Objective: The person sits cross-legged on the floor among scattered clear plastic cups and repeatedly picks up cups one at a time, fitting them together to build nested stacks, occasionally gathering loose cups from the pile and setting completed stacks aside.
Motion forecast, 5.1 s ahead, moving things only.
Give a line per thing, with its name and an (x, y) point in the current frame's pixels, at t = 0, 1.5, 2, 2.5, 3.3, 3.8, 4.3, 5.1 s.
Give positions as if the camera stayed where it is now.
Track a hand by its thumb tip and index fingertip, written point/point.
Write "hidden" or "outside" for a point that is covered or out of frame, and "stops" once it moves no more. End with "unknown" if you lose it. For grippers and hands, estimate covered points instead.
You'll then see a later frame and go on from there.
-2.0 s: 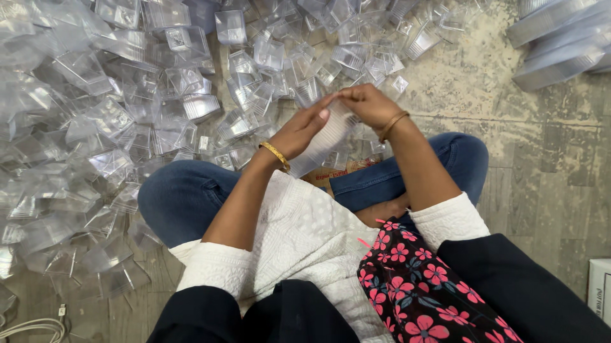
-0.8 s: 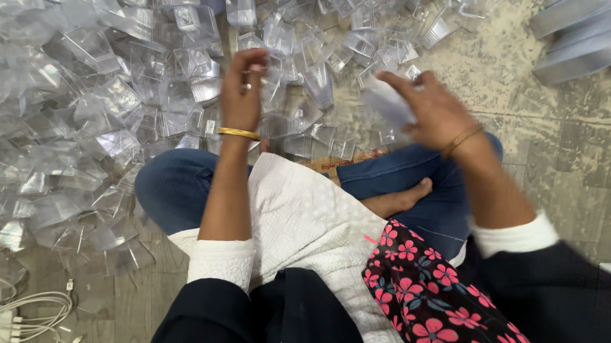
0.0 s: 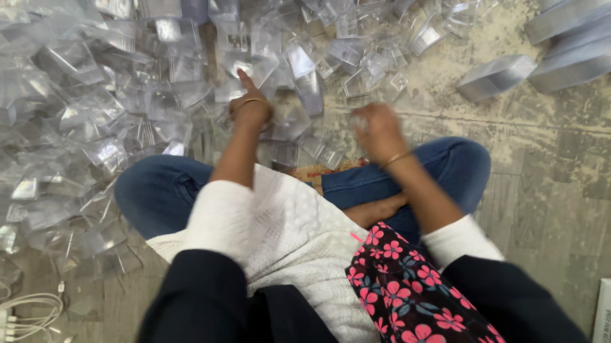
stack of clear plastic cups: hidden (319, 120) (314, 115) (329, 131) (329, 109) (327, 125) (331, 110) (317, 80)
clear plastic cup: hidden hidden (377, 89) (350, 117) (404, 205) (406, 221) (406, 221) hidden
left hand: (266, 114)/(230, 64) (326, 98)/(331, 95) (306, 85)/(327, 90) (336, 106)/(346, 102) (321, 73)/(333, 87) (326, 86)/(345, 99) (337, 99)/(339, 89) (317, 73)/(305, 64)
right hand: (358, 127)/(357, 112) (355, 106)/(349, 99) (393, 96)/(389, 93) (367, 119)/(367, 115) (410, 218)/(409, 212) (346, 132)/(341, 118) (371, 105)/(367, 100) (361, 52)/(364, 44)

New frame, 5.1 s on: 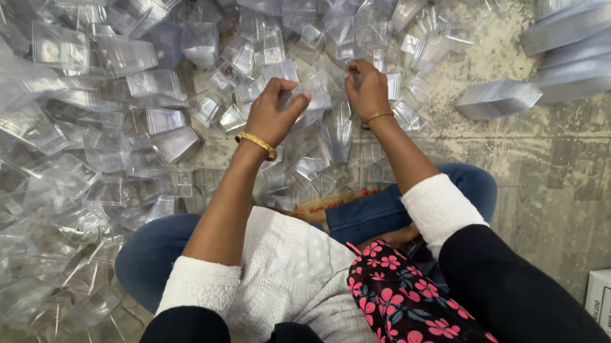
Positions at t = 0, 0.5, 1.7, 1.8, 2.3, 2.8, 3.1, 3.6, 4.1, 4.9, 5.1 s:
stack of clear plastic cups: (307, 103) (313, 113) (314, 124) (305, 120) (300, 111) (309, 105) (330, 120) (351, 147) (344, 148) (350, 174) (346, 153)
clear plastic cup: hidden hidden hidden hidden hidden (348, 87) (355, 114) (384, 150) (430, 252) (424, 255) (424, 255)
clear plastic cup: hidden (390, 61) (336, 103) hidden hidden hidden hidden hidden hidden hidden hidden
clear plastic cup: hidden hidden hidden (357, 71) (322, 72) hidden hidden hidden hidden hidden hidden
left hand: (308, 98)/(293, 86) (316, 106)/(319, 83) (319, 103)/(321, 79) (310, 98)/(311, 78) (301, 91)/(304, 67) (319, 111)/(311, 68) (342, 139)/(343, 92) (357, 175)/(374, 125) (352, 167)/(363, 120) (357, 175)/(375, 133) (348, 151)/(358, 116)
right hand: (351, 67)/(353, 59) (373, 68)/(384, 56) (339, 93)/(334, 89) (349, 77)/(353, 63) (333, 54)/(325, 53) (357, 71)/(355, 65) (361, 108)/(358, 82) (393, 133)/(394, 127) (444, 239)/(448, 235) (378, 155)/(380, 141) (418, 98)/(425, 92)

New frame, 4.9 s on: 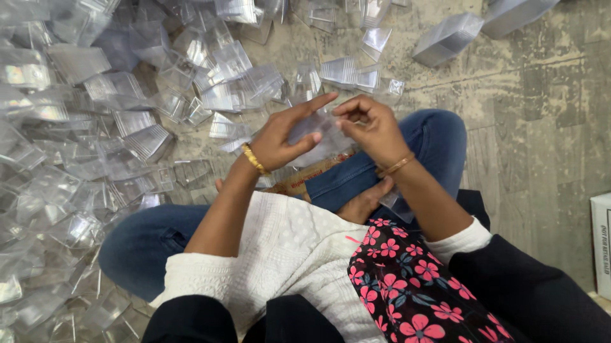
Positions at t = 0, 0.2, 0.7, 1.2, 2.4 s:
stack of clear plastic cups: (315, 138) (310, 119) (307, 126) (295, 118) (286, 129)
left hand: (321, 138)/(330, 94) (311, 117)/(314, 82) (311, 109)/(307, 83) (294, 89)/(290, 80) (290, 98)/(285, 84)
right hand: (347, 119)/(346, 105) (378, 59)/(383, 51) (354, 86)/(348, 83) (356, 70)/(356, 64) (339, 75)/(335, 69)

